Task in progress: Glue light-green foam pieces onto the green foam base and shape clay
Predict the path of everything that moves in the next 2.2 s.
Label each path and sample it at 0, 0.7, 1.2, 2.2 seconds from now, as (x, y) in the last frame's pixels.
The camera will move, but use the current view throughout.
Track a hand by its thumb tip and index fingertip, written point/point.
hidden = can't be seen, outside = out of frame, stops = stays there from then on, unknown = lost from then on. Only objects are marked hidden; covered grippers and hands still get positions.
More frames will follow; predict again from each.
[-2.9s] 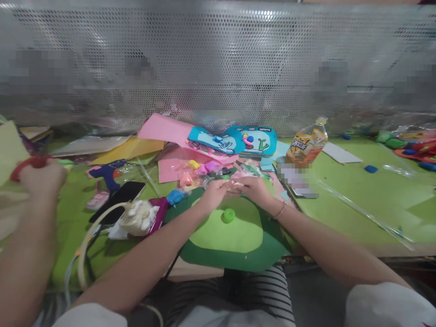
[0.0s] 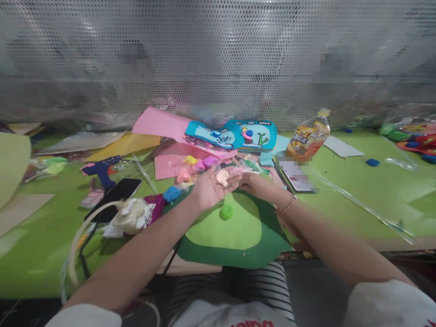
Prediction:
left hand: (220, 167)/(233, 168) (221, 165)/(220, 183) (229, 182)/(226, 166) (228, 176)/(229, 169)
right hand: (240, 189)/(238, 190) (240, 184)/(239, 187) (239, 172)/(240, 172) (240, 172)/(240, 172)

